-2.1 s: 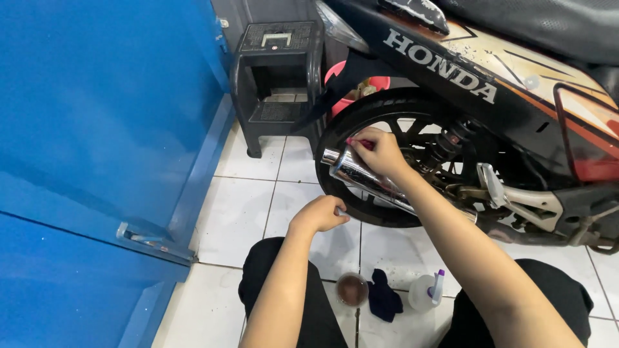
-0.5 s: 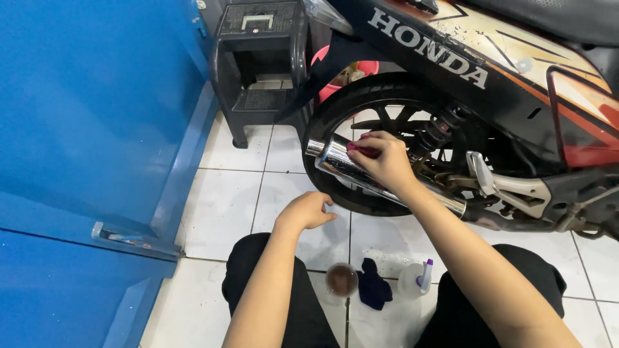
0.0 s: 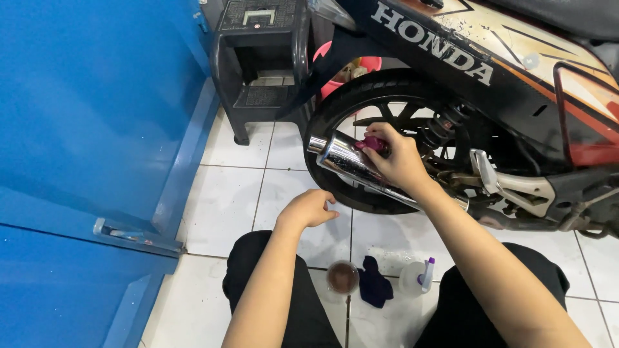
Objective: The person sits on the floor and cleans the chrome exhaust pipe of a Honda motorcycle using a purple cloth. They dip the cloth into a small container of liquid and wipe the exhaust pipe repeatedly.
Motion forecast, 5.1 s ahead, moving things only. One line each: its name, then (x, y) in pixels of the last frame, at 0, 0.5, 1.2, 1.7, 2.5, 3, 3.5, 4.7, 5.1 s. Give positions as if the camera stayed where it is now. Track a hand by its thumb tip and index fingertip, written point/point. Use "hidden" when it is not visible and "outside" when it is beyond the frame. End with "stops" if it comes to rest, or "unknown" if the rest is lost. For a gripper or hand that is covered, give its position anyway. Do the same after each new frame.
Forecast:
small magenta-purple cloth: (371, 144) (368, 144) (367, 145) (377, 148) (376, 147) (375, 147) (379, 145) (396, 156) (398, 159)
right hand: (366, 151)/(365, 131) (364, 151)/(365, 137) (359, 148)/(362, 136) (368, 149)/(369, 142) (378, 153)/(375, 144) (371, 149)/(370, 141) (373, 146)/(374, 140) (390, 160)/(392, 154) (393, 161)/(393, 155)

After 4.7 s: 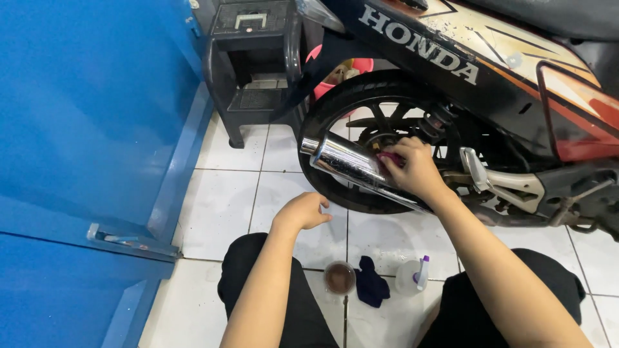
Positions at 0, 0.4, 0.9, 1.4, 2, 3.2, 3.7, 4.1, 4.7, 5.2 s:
small magenta-purple cloth: (389, 157) (391, 159) (403, 165) (396, 177) (408, 181) (424, 184) (421, 177) (406, 176) (396, 173) (399, 160)
right hand: (383, 160)/(385, 154) (385, 161)/(385, 156) (397, 166)/(396, 161) (391, 179)/(391, 172) (403, 185)/(400, 177) (431, 186)/(429, 183) (419, 182)/(418, 175) (406, 177)/(403, 171) (395, 177)/(391, 171) (393, 162)/(392, 155)

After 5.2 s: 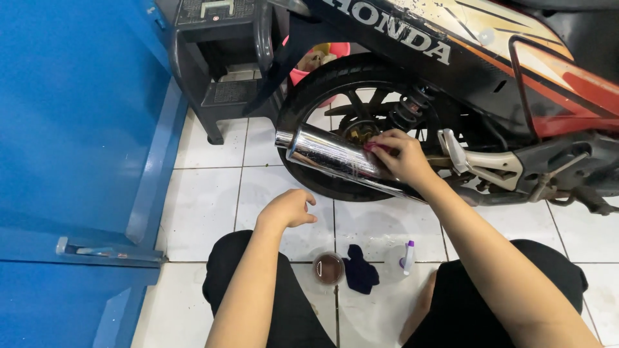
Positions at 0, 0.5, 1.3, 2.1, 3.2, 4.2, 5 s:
small magenta-purple cloth: (377, 147) (369, 146) (348, 142) (329, 128) (308, 140) (321, 161) (345, 163)
right hand: (372, 149)/(370, 142) (366, 148)/(363, 138) (347, 144)/(343, 136) (326, 128)/(323, 121) (311, 143)/(306, 138) (321, 165)/(321, 163) (345, 166)/(351, 166)

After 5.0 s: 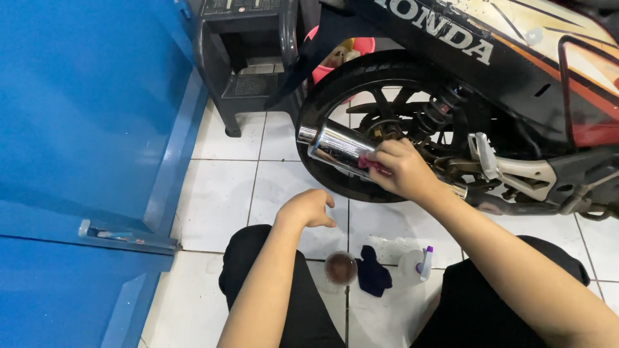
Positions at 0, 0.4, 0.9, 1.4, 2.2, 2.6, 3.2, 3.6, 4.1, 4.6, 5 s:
small magenta-purple cloth: (368, 162) (376, 161) (382, 171) (385, 168) (403, 166) (396, 176) (417, 180) (438, 186) (450, 192) (453, 199) (423, 194)
right hand: (369, 165)/(375, 166) (377, 165)/(381, 163) (384, 174)/(388, 174) (392, 171)/(388, 166) (408, 169)/(404, 163) (400, 181)/(398, 177) (421, 187)/(420, 182) (441, 191)/(444, 182) (456, 200)/(457, 188) (459, 209)/(461, 192) (426, 200)/(425, 192)

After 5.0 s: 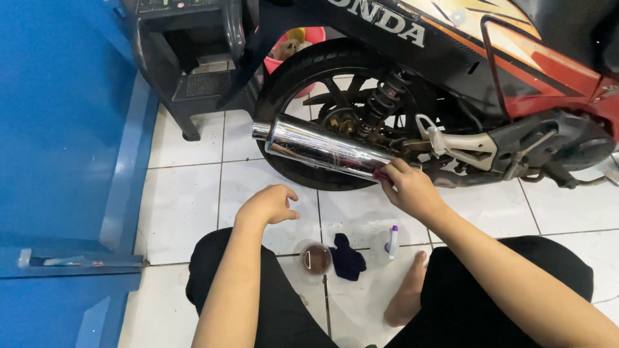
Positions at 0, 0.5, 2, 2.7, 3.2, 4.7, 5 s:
small magenta-purple cloth: (382, 175) (368, 166) (314, 159) (304, 154) (303, 155) hidden (296, 129)
right hand: (385, 181)/(384, 174) (373, 171)/(373, 167) (311, 168)/(311, 170) (308, 163)/(303, 160) (305, 165)/(306, 164) (280, 165)/(281, 170) (293, 129)/(291, 122)

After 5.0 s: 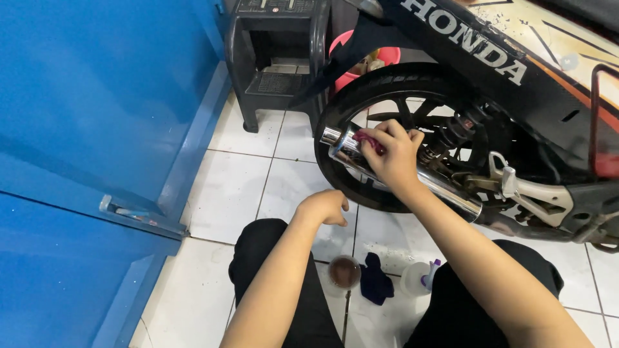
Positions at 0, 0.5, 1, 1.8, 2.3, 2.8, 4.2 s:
small magenta-purple cloth: (368, 141) (370, 140) (377, 136) (366, 126) (363, 126) (371, 125) (368, 123)
right hand: (364, 141)/(364, 134) (376, 142)/(366, 133) (371, 138)/(372, 126) (363, 131)/(363, 116) (356, 130)/(356, 117) (365, 130)/(367, 116) (361, 122)/(364, 116)

